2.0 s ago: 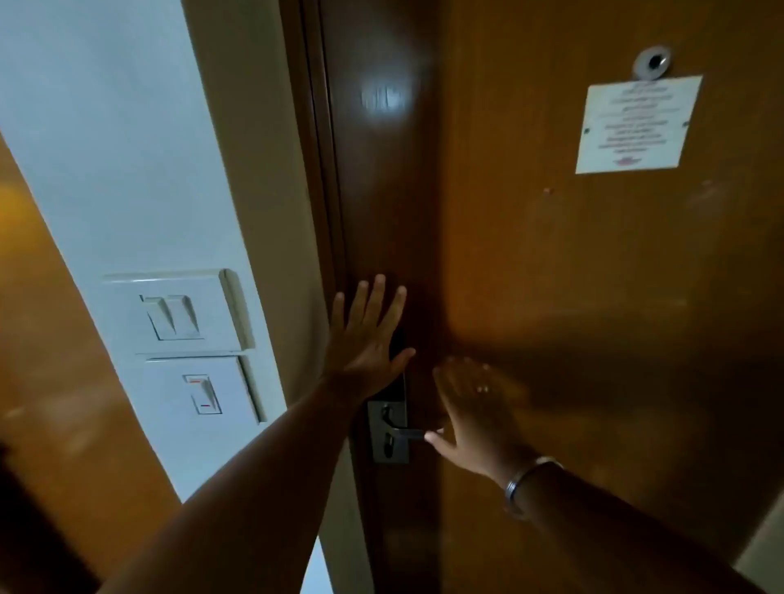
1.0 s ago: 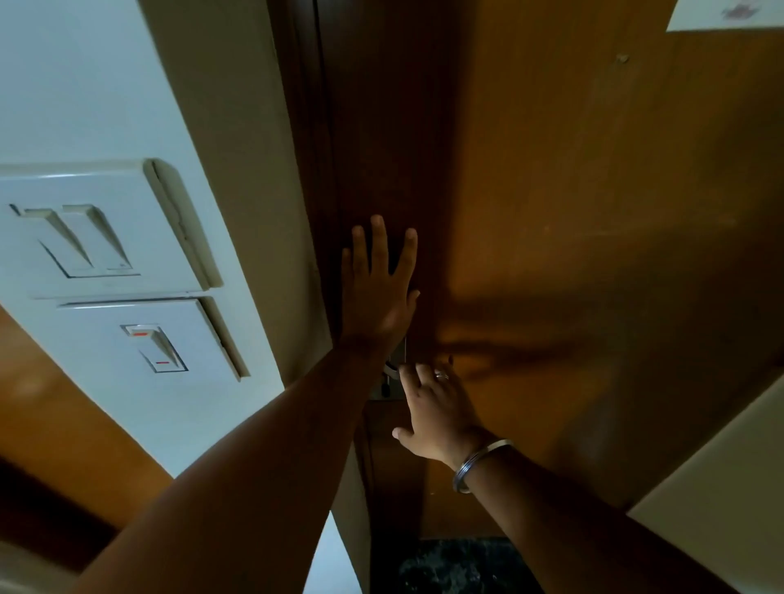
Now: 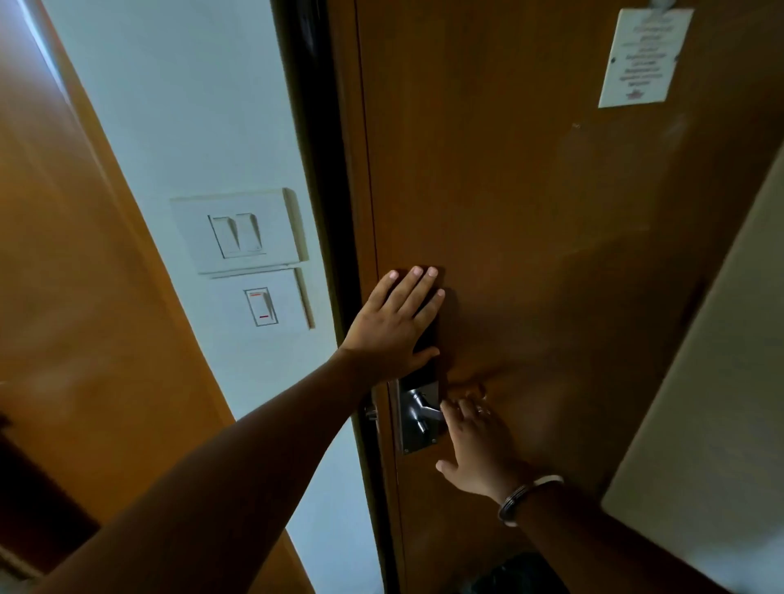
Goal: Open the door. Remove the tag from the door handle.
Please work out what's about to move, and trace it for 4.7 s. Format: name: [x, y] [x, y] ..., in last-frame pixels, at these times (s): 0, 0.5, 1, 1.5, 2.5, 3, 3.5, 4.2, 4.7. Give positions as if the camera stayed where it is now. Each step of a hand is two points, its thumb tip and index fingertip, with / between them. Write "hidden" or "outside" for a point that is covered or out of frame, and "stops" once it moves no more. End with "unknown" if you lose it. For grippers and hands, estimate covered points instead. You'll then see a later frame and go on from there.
brown wooden door: [539, 251] [572, 271] [654, 305] outside outside outside outside outside outside
white do-not-disturb tag: hidden hidden outside outside outside outside outside [666, 560] [676, 575]
left hand: [433, 347]/[435, 285] [488, 414]/[483, 338] [476, 534]/[461, 450] [557, 529]/[585, 476] outside outside [748, 575]/outside [756, 506]/outside [709, 500]/[714, 506]
right hand: [433, 456]/[440, 394] [512, 542]/[507, 455] outside/[659, 490] [590, 503]/[592, 394] outside outside outside outside outside

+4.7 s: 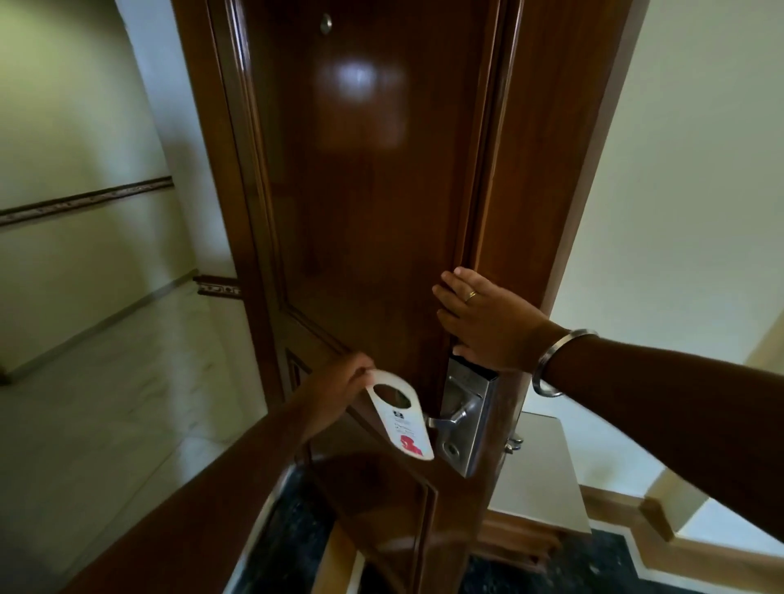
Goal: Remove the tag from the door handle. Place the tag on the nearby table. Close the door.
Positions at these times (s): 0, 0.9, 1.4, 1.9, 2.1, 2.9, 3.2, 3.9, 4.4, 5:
brown wooden door: [380, 263] [428, 317] [428, 317] [428, 317] [428, 317] [428, 317] [428, 317] [403, 257] [371, 274] [271, 297]
white do-not-disturb tag: [402, 418] [660, 486] [641, 428] [575, 428] [560, 446] [553, 472] [553, 472] hidden hidden hidden
left hand: [373, 373]/[376, 375] [598, 502]/[594, 502] [605, 439]/[600, 435] [554, 434]/[556, 430] [543, 451]/[534, 446] [527, 412]/[518, 392] [512, 370]/[498, 339] [501, 333]/[482, 285] [477, 353]/[464, 299] [348, 393]/[324, 331]
right hand: [451, 351]/[440, 306] [632, 412]/[637, 417] [624, 424]/[617, 414] [578, 429]/[579, 427] [565, 448]/[565, 446] [578, 416]/[568, 391] [554, 366]/[542, 340] [470, 356]/[447, 338] [438, 379]/[419, 355] [332, 445]/[311, 392]

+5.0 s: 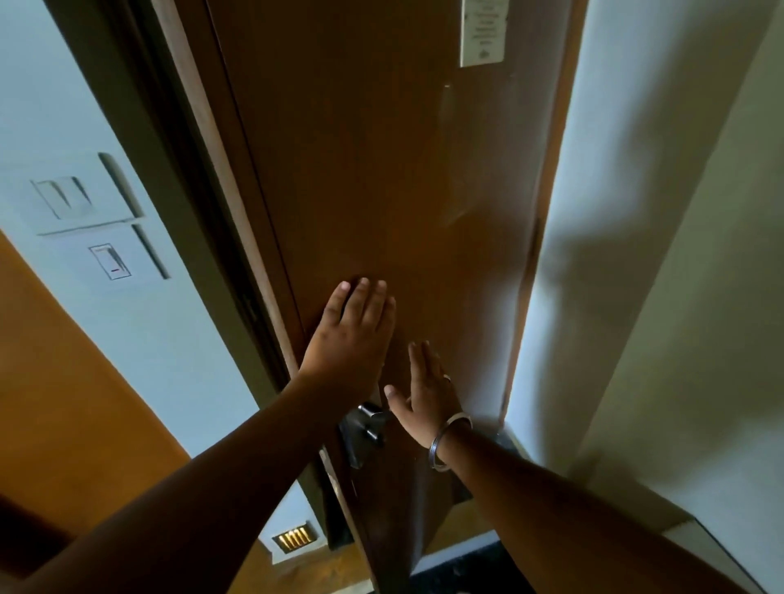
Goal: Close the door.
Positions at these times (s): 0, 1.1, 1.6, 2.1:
brown wooden door: [410, 245] [372, 180] [366, 175] [367, 175]
left hand: [391, 349]/[392, 285] [296, 259]/[262, 210] [292, 247]/[264, 194] [290, 249]/[264, 198]
right hand: [386, 386]/[412, 341] [334, 259]/[318, 212] [331, 242]/[317, 205] [333, 247]/[316, 204]

